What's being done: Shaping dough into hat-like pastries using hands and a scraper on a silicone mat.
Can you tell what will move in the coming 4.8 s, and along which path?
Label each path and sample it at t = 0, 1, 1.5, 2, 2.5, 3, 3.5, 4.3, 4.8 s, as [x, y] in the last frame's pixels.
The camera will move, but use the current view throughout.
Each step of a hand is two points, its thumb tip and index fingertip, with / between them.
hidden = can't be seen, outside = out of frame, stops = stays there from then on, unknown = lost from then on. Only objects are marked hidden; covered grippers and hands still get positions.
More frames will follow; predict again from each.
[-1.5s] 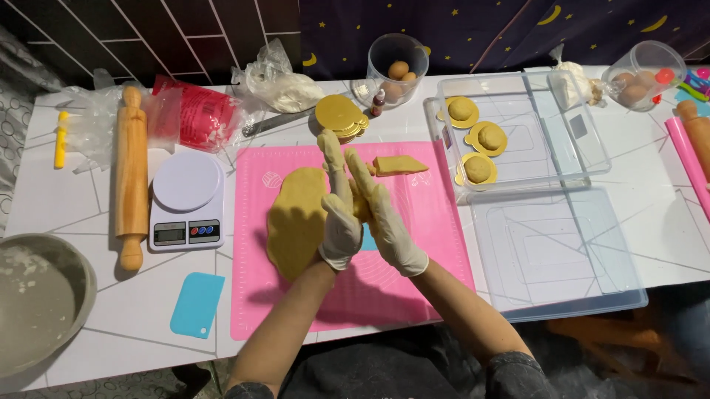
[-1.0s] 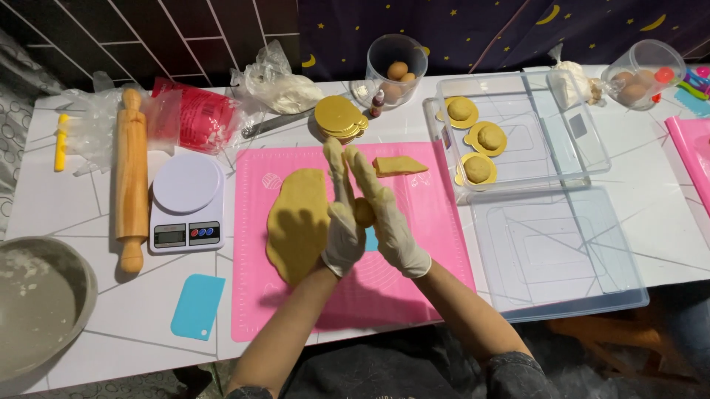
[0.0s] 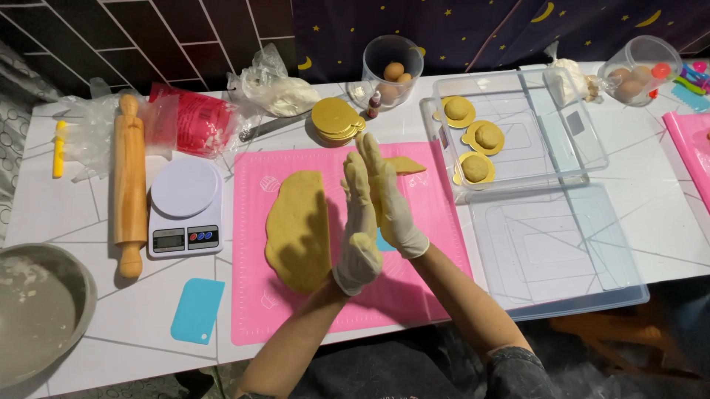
yellow dough ball: [376, 211] [356, 214] [345, 206] [349, 187] [338, 181] [357, 187] stops
left hand: [348, 239]/[355, 165] [322, 212]/[327, 142] [323, 198]/[308, 141] [355, 201]/[340, 172] [346, 192]/[335, 168] [346, 185]/[346, 172] [360, 195]/[353, 175] [357, 194]/[358, 184] [350, 193]/[346, 180]
right hand: [374, 184]/[356, 155] [346, 200]/[342, 159] [348, 189]/[338, 186] [358, 166]/[337, 187] [352, 189]/[357, 164] [343, 200]/[358, 168] [348, 197]/[362, 166] [350, 197]/[354, 171] [341, 195]/[350, 171]

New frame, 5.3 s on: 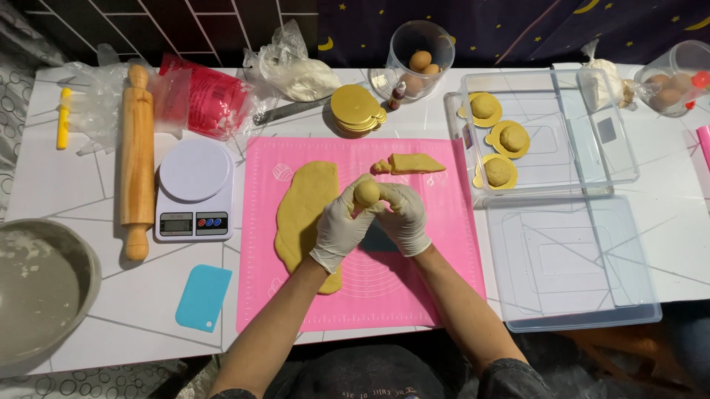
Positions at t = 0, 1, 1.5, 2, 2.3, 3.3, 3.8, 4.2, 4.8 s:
yellow dough ball: [366, 193] [374, 207] [388, 206] [384, 209] [384, 217] [383, 211] [367, 216] [378, 216] [364, 213]
left hand: [383, 206]/[365, 176] [354, 210]/[356, 163] [372, 233]/[376, 169] [363, 236]/[375, 164] [354, 228]/[361, 166] [353, 230]/[361, 163] [334, 219]/[349, 153] [324, 186]/[329, 133] [327, 213]/[338, 143]
right hand: [361, 199]/[369, 190] [384, 185]/[374, 133] [396, 167]/[380, 132] [403, 171]/[376, 134] [401, 180]/[382, 134] [392, 170]/[376, 135] [388, 179]/[369, 142] [391, 173]/[366, 138] [398, 178]/[369, 145]

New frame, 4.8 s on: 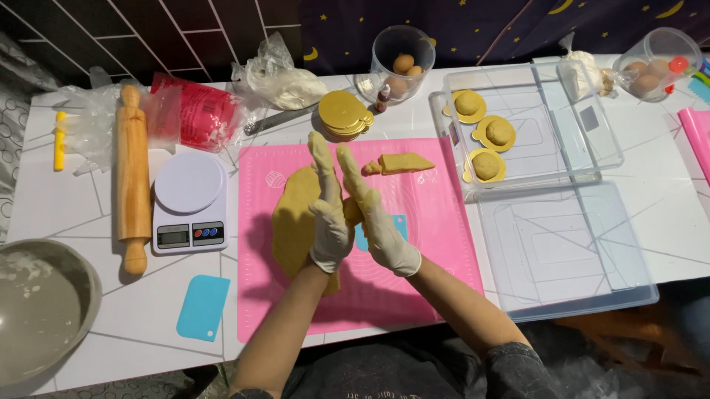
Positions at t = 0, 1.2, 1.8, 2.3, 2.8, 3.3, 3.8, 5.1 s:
yellow dough ball: [352, 211] [357, 213] [360, 206] [338, 209] [355, 190] [353, 195] [387, 175] [361, 182]
round gold pastry board: [339, 107] [339, 107] [339, 107] [339, 107] [339, 107] [339, 107] [339, 107] [348, 182]
left hand: [314, 212]/[322, 146] [328, 220]/[336, 153] [332, 191]/[333, 153] [291, 174]/[277, 134] [364, 201]/[351, 171] [361, 205]/[351, 180] [344, 133]/[319, 120] [335, 175]/[338, 168]
right hand: [381, 175]/[353, 146] [362, 174]/[352, 143] [385, 171]/[357, 139] [347, 195]/[329, 186] [360, 166]/[341, 178] [348, 188]/[346, 182] [402, 155]/[372, 163] [370, 170]/[367, 168]

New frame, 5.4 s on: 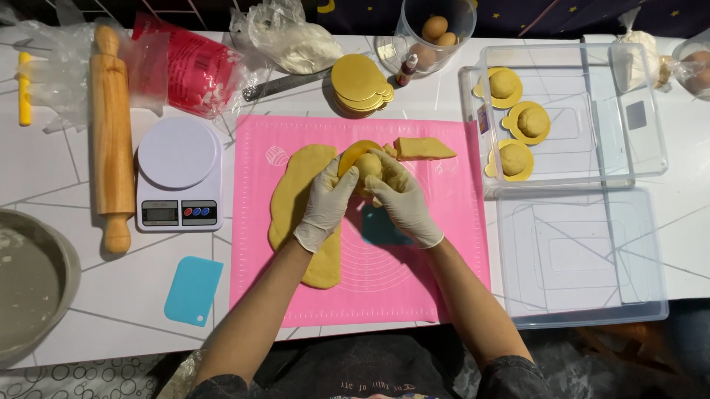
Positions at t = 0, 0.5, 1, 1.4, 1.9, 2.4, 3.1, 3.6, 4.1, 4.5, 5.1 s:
yellow dough ball: [368, 167] [359, 174] [357, 173] [366, 179] [369, 181] [364, 181] [364, 181] [363, 176] [369, 180] [368, 182] [365, 185]
round gold pastry board: [362, 164] [359, 169] [358, 170] [366, 179] [368, 181] [365, 180] [366, 180] [368, 176] [371, 179] stops
left hand: [359, 166]/[361, 151] [369, 175]/[360, 152] [368, 171]/[359, 159] [372, 175]/[369, 167] [381, 188]/[370, 168] [378, 185]/[366, 165] [375, 174]/[369, 161] [381, 187]/[369, 163] [379, 184]/[371, 162] [377, 176]/[373, 164] [378, 185]/[370, 167]
right hand: [366, 174]/[373, 148] [360, 191]/[367, 156] [384, 173]/[392, 142] [382, 170]/[384, 148] [384, 162]/[381, 155] [390, 162]/[377, 156] [378, 170]/[379, 158] [378, 168]/[381, 155] [379, 164]/[381, 156] stops

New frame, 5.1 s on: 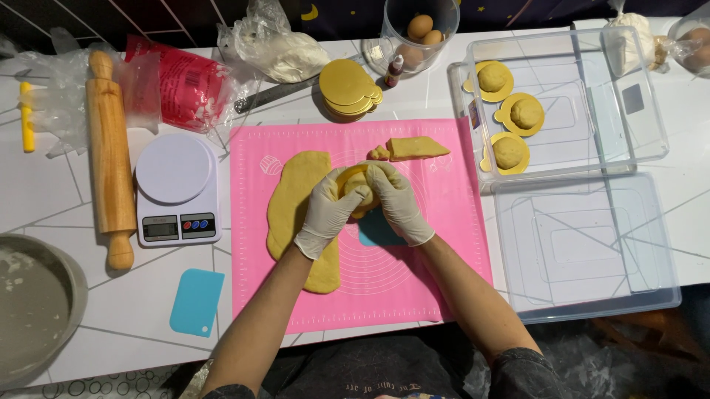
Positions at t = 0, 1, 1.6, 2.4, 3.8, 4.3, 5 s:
left hand: [369, 188]/[360, 170] [366, 182]/[356, 161] [371, 186]/[357, 163] [373, 194]/[359, 167] [360, 176]/[355, 160] [357, 176]/[355, 158] [373, 187]/[361, 164]
right hand: [371, 166]/[369, 163] [365, 171]/[372, 155] [367, 170]/[369, 155] [366, 173]/[369, 158] [360, 176]/[369, 150] [365, 175]/[371, 154] [378, 164]/[373, 149]

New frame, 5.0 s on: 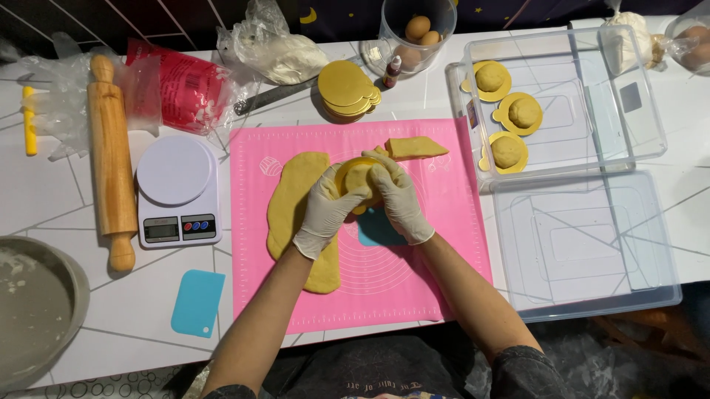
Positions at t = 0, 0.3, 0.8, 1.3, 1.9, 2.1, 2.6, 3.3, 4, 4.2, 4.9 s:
left hand: [372, 188]/[360, 164] [365, 183]/[349, 158] [360, 185]/[347, 163] [365, 187]/[351, 164] [356, 175]/[353, 164] [341, 171]/[340, 161] [359, 179]/[344, 177] [356, 175]/[346, 164] [362, 178]/[351, 162] [364, 180]/[352, 165] [352, 176]/[337, 167]
right hand: [377, 165]/[372, 150] [384, 173]/[362, 154] [383, 180]/[356, 159] [387, 177]/[359, 159] [395, 173]/[373, 154] [379, 171]/[378, 149] [374, 170]/[380, 145] [364, 175]/[367, 158] [368, 173]/[378, 149] [368, 172]/[375, 153] [350, 185]/[356, 166]

